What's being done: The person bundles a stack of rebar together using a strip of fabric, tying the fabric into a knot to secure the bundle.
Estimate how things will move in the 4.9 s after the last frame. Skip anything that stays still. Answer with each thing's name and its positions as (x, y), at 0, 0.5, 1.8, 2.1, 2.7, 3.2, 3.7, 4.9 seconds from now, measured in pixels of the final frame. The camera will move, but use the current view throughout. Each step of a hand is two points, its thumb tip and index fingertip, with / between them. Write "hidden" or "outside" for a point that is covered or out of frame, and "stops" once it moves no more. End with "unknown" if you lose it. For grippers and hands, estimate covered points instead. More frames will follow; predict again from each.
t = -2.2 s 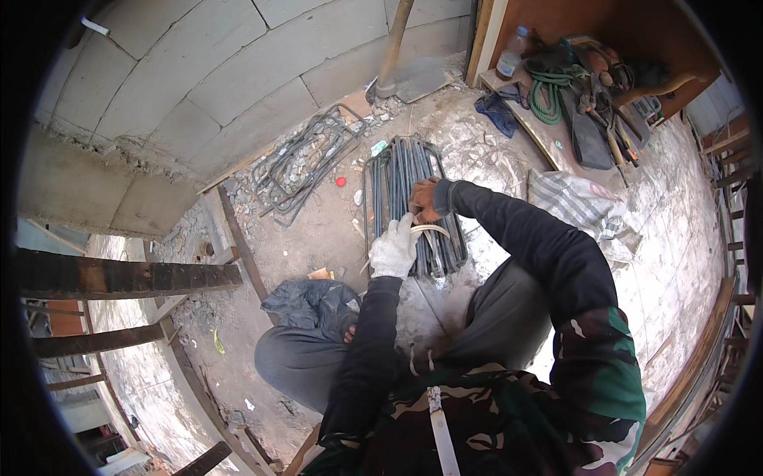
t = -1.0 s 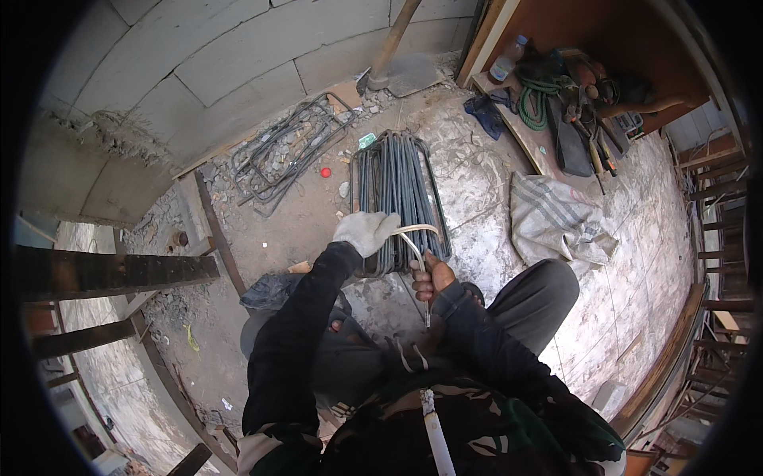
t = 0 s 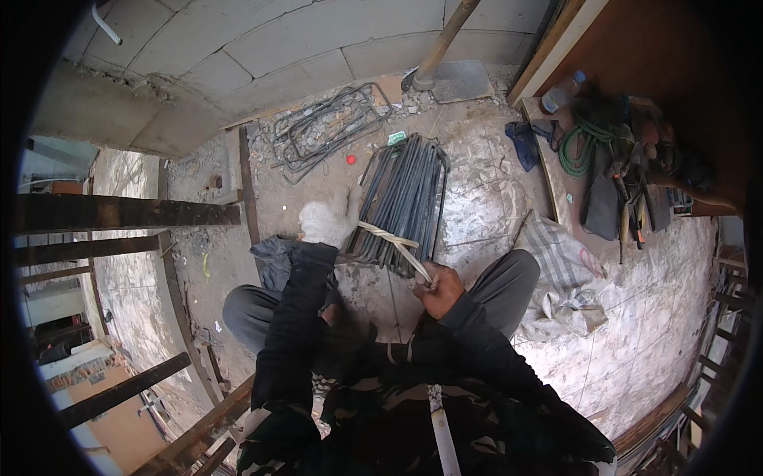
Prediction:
stack of rectangular rebar stirrups: (398, 202) (398, 202) (404, 225) (410, 224) (406, 220) stops
cream fabric strip: (396, 242) (395, 286) (407, 283) (407, 287) (431, 253) (410, 260) (401, 244) (413, 251)
left hand: (355, 191)/(343, 196) (374, 222)/(365, 224) (447, 233)/(430, 197) (437, 236)/(433, 211) (430, 235)/(428, 208) (384, 253)/(373, 249) (368, 208)/(356, 213) (367, 215)/(356, 225)
right hand: (414, 292)/(418, 285) (414, 329)/(415, 328) (411, 325)/(426, 321) (412, 315)/(420, 322) (433, 241)/(446, 248) (439, 238)/(457, 247) (449, 235)/(456, 253) (465, 254)/(471, 262)

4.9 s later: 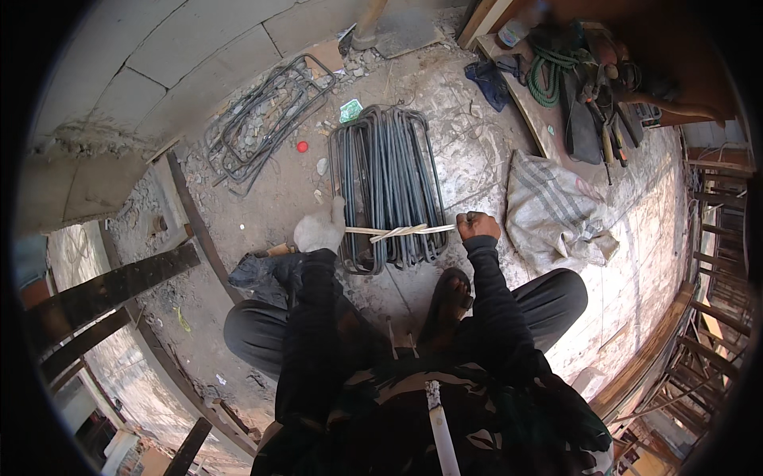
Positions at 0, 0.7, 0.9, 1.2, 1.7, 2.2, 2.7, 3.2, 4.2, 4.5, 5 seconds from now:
stack of rectangular rebar stirrups: (387, 187) (387, 187) (387, 187) (387, 187) (391, 182) (405, 176) stops
cream fabric strip: (403, 231) (420, 225) (423, 227) (403, 225) (400, 180) (441, 213) (442, 214) (395, 228) (426, 217) (422, 223) (438, 213)
left hand: (339, 206)/(329, 222) (415, 230)/(411, 218) (410, 225)/(405, 209) (385, 229)/(370, 222) (370, 171)/(355, 175) (418, 205)/(394, 204) (438, 213)/(421, 203) (445, 219)/(451, 206) (415, 203)/(410, 197) (407, 197)/(408, 189) (423, 186)/(418, 183)
right hand: (459, 217)/(466, 223) (452, 208)/(466, 218) (451, 213)/(471, 215) (420, 219)/(438, 225) (435, 177)/(446, 177) (469, 194)/(478, 198) (438, 182)/(446, 180) (432, 185)/(429, 173) (413, 196)/(392, 175) (426, 201)/(421, 177) (442, 225)/(453, 194)

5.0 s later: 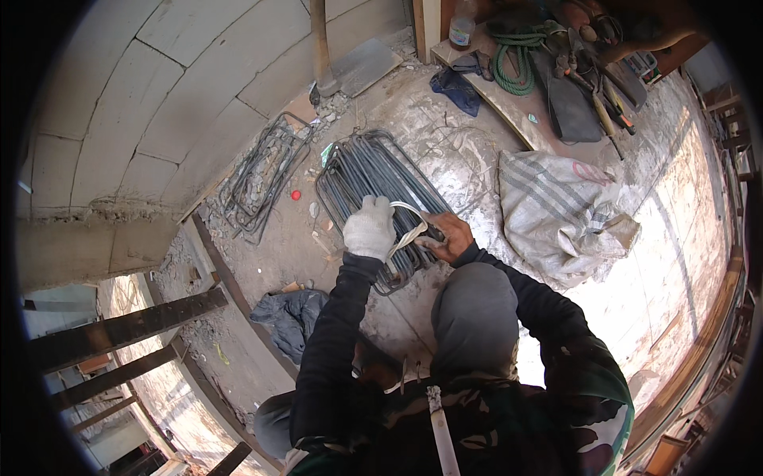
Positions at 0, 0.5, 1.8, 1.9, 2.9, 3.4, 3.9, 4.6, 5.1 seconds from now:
left hand: (390, 211)/(384, 209) (413, 198)/(409, 196) (401, 222)/(397, 225) (400, 221)/(395, 223) (424, 207)/(425, 200) (421, 214)/(416, 210) (425, 212)/(421, 208) (422, 222)/(418, 217) (423, 220)/(419, 214)
right hand: (420, 245)/(425, 212) (417, 252)/(430, 213) (433, 255)/(417, 248) (432, 254)/(418, 248) (426, 262)/(426, 255) (430, 230)/(437, 230) (440, 239)/(435, 235) (443, 233)/(451, 229) (435, 243)/(438, 233)

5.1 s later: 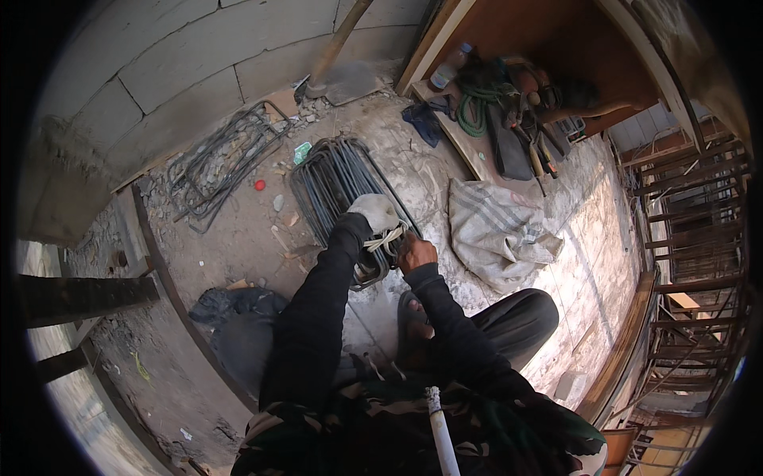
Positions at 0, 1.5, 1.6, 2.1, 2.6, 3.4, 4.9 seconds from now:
cream fabric strip: (387, 238) (401, 224) (397, 224) (392, 229) (391, 232) (384, 235) (402, 264)
left hand: (394, 221)/(387, 218) (398, 240)/(398, 211) (396, 240)/(396, 214) (388, 236)/(394, 213) (383, 235)/(385, 227) (387, 245)/(378, 210) (393, 278)/(380, 288)
right hand: (402, 244)/(404, 235) (399, 232)/(407, 219) (392, 231)/(399, 218) (391, 229)/(403, 226) (388, 238)/(400, 233) (394, 222)/(391, 229) (421, 217)/(419, 233)

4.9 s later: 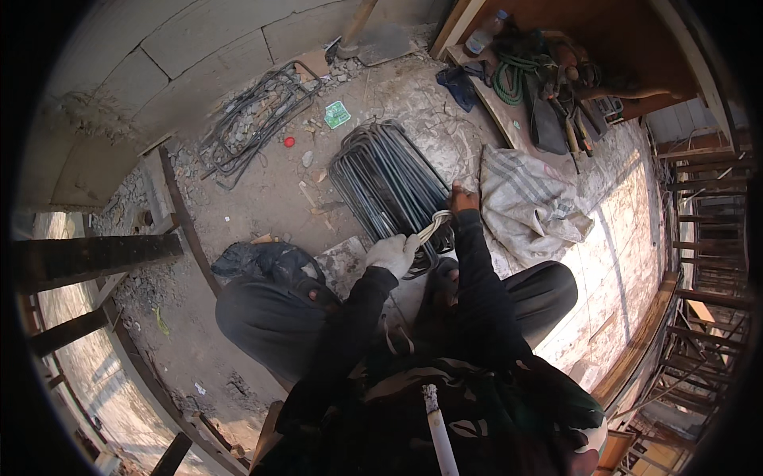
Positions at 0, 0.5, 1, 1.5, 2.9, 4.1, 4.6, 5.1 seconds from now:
cream fabric strip: (432, 226) (443, 217) (440, 223) hidden (429, 237) (457, 218) (437, 187) (437, 219)
left hand: (421, 239)/(407, 248) (438, 243)/(436, 258) (428, 248)/(426, 263) (431, 257)/(428, 261) (437, 256)/(436, 276) (400, 227)/(390, 225) (409, 166)/(389, 155) (412, 197)/(401, 201)
right hand: (454, 181)/(452, 197) (463, 174)/(458, 175) (469, 175)/(453, 186) (437, 194)/(462, 212) (450, 187)/(460, 208) (399, 208)/(399, 219) (430, 182)/(419, 181) (455, 160)/(455, 155)

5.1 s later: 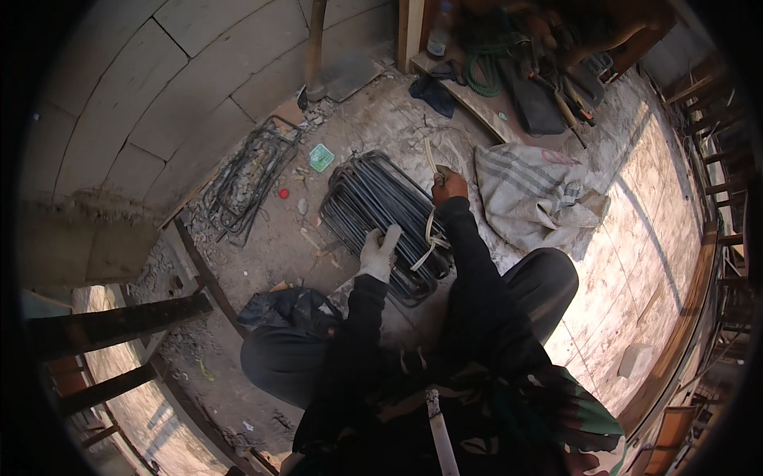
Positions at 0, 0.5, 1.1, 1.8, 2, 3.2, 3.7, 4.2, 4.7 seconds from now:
stack of rectangular rebar stirrups: (386, 223) (386, 223) (381, 224) (380, 225) (380, 229) (381, 229) (369, 233) (301, 214) (210, 177)
cream fabric strip: (433, 239) (426, 242) (430, 242) (432, 242) (433, 246) (426, 246) (418, 284) (367, 239) (210, 128)
left hand: (394, 227)/(390, 231) (387, 229)/(366, 230) (394, 228)/(383, 227) (382, 223)/(383, 223) (383, 223)/(383, 223) (384, 226)/(377, 229) (355, 234)/(363, 235) (290, 226)/(307, 213) (219, 173)/(235, 161)
right hand: (435, 174)/(435, 169) (424, 174)/(418, 171) (418, 197)/(419, 192) (415, 205)/(423, 197) (414, 207)/(422, 204) (381, 197)/(394, 208) (377, 233)/(391, 211) (312, 214)/(315, 181) (208, 163)/(208, 150)

